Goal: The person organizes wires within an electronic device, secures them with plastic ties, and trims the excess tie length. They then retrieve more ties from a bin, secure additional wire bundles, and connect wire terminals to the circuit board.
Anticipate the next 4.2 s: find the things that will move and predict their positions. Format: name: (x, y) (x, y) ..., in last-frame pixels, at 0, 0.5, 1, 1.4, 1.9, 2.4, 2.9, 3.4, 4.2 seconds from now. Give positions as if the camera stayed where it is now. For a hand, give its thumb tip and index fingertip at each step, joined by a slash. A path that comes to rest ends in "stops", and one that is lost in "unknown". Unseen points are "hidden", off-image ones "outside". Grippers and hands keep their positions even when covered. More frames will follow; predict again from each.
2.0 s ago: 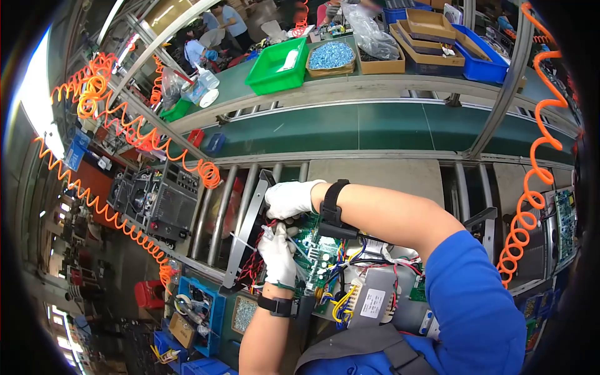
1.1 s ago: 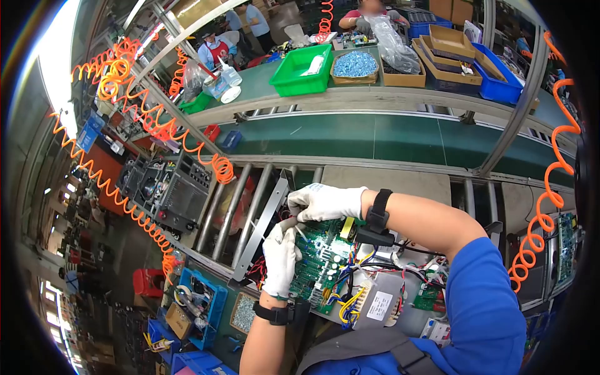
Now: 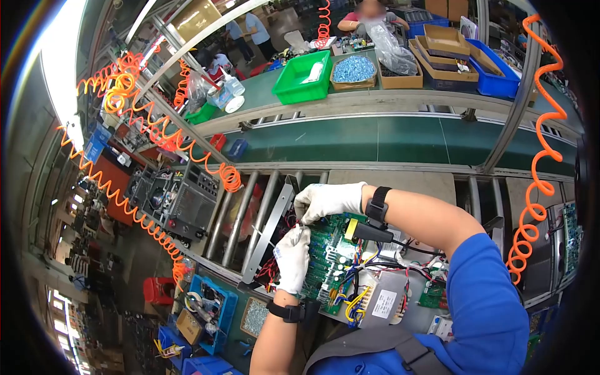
open metal chassis with circuit boards and two dark end panels: (373, 274) (373, 274) (373, 274) (373, 274) (358, 286) (375, 280) (381, 283) (378, 280) (382, 259)
white plastic cable tie: (301, 225) (294, 216) (290, 218) (281, 213) stops
left hand: (308, 230)/(308, 231) (300, 222)/(300, 223) (295, 227)/(296, 227) (164, 283)/(164, 264) (253, 293)/(250, 272) (260, 293)/(257, 294) (274, 308)/(269, 305) (266, 299)/(261, 293) (312, 285)/(311, 288)
right hand: (305, 223)/(303, 223) (299, 219)/(297, 218) (276, 203)/(275, 202) (319, 147)/(313, 93) (478, 371)/(509, 342) (480, 310)/(494, 296) (499, 271)/(508, 253) (495, 277)/(505, 261) (499, 279)/(508, 263)

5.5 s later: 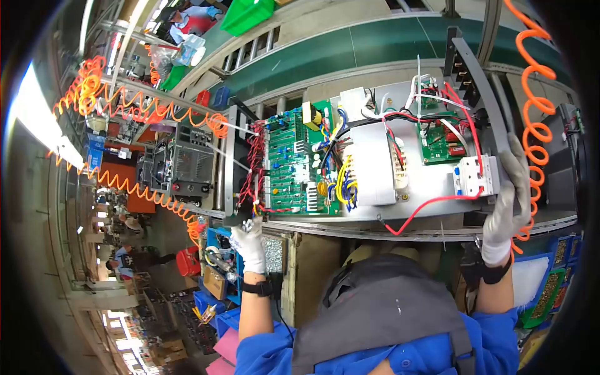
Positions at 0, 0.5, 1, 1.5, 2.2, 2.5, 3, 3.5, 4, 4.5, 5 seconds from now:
open metal chassis with circuit boards and two dark end panels: (356, 159) (353, 165) (349, 165) (347, 165) (287, 174) (287, 174) (287, 174) (286, 148) (231, 159) (285, 141) (219, 136)
left hand: (259, 216)/(245, 210) (265, 225)/(258, 227) (263, 212)/(253, 222) (265, 223)/(236, 217) (398, 259)/(416, 254) (520, 278)/(525, 256) (452, 261)/(453, 253) (338, 193)/(337, 169) (306, 182)/(297, 161) (299, 177)/(291, 159) (476, 246)/(485, 235)
right hand: (509, 181)/(506, 151) (516, 184)/(509, 145) (476, 211)/(484, 176) (469, 162)/(472, 141) (402, 294)/(410, 255) (501, 273)/(500, 261) (516, 298)/(531, 295) (488, 218)/(501, 206) (558, 192)/(562, 199) (533, 198)/(535, 206) (522, 252)/(534, 243)

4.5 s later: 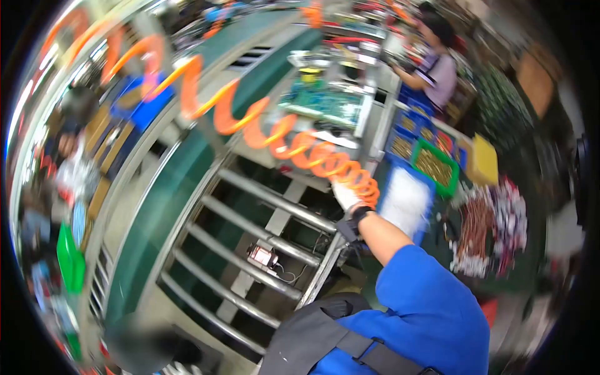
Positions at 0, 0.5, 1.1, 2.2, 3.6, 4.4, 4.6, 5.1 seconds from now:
open metal chassis with circuit boards and two dark end panels: (164, 354) outside stops
open metal chassis with circuit boards and one dark end panel: (333, 98) (309, 139) (265, 193) (233, 273) (217, 274) stops
twisted red and black wire with connector: hidden (290, 131) (290, 131) hidden (230, 228) (189, 248) (199, 248) (204, 247)
yellow and blue transformer wires: hidden (310, 100) (310, 100) (203, 264) (214, 327) (193, 308) stops
left hand: (195, 365)/(179, 360) (325, 274)/(322, 259) (292, 328)/(283, 330) (208, 235)/(197, 209) (187, 356)/(210, 367) (134, 262)/(124, 238) (140, 264)/(136, 245) (136, 262)/(139, 254)
right hand: (332, 179)/(341, 177) (362, 218)/(361, 202) (350, 101)/(341, 103) (284, 207)/(283, 191) (209, 209)/(208, 209) (134, 245)/(131, 213) (138, 256)/(133, 229) (145, 236)/(155, 232)

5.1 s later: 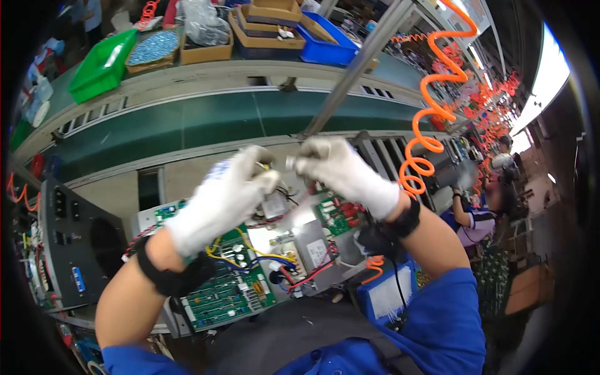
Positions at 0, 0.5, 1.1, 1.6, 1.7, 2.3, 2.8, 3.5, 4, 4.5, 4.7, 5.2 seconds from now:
twisted red and black wire with connector: (289, 208) (300, 217) (299, 219) (299, 223) (298, 223) (302, 211) (298, 211) (284, 221) (271, 231) stops
yellow and blue transformer wires: (246, 255) (246, 255) (246, 255) (246, 255) (246, 255) (246, 255) (246, 255) (246, 255) (248, 285) (274, 280) (371, 252) (320, 223)
red and black transformer leads with white connector: (312, 274) (312, 274) (312, 274) (312, 274) (312, 274) (312, 274) (312, 274) (312, 274) (310, 287) (344, 293) (339, 291) (326, 287)
left hand: (267, 176)/(267, 168) (172, 241)/(177, 227) (133, 255)/(135, 245) (135, 256)/(135, 247) (136, 256)/(136, 246) (141, 259)/(141, 247) (148, 276)/(146, 258) (262, 276)/(279, 237) (235, 328)/(233, 294) (286, 309)/(281, 282) (386, 297)/(387, 273) (299, 279)/(293, 250)
right hand: (297, 162)/(299, 166) (342, 185)/(340, 182) (345, 177)/(344, 177) (343, 177)/(342, 178) (342, 178)/(342, 178) (341, 178)/(340, 175) (359, 207)/(353, 203) (333, 274)/(323, 251) (324, 294)/(316, 284) (361, 306)/(352, 298) (328, 276)/(329, 247) (366, 202)/(349, 207)

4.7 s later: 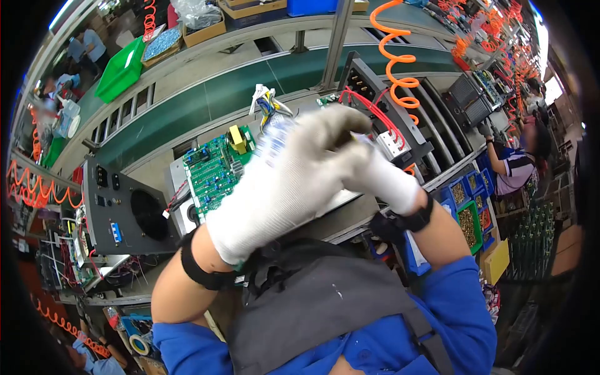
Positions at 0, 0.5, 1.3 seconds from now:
yellow and blue transformer wires: (358, 137) (322, 136) (283, 127)
red and black transformer leads with white connector: (340, 192) (322, 184) (289, 195)
left hand: (347, 144)/(349, 125) (289, 172)/(284, 147) (247, 199)/(244, 182)
right hand: (315, 163)/(314, 138) (354, 102)/(342, 112) (258, 186)/(255, 186)

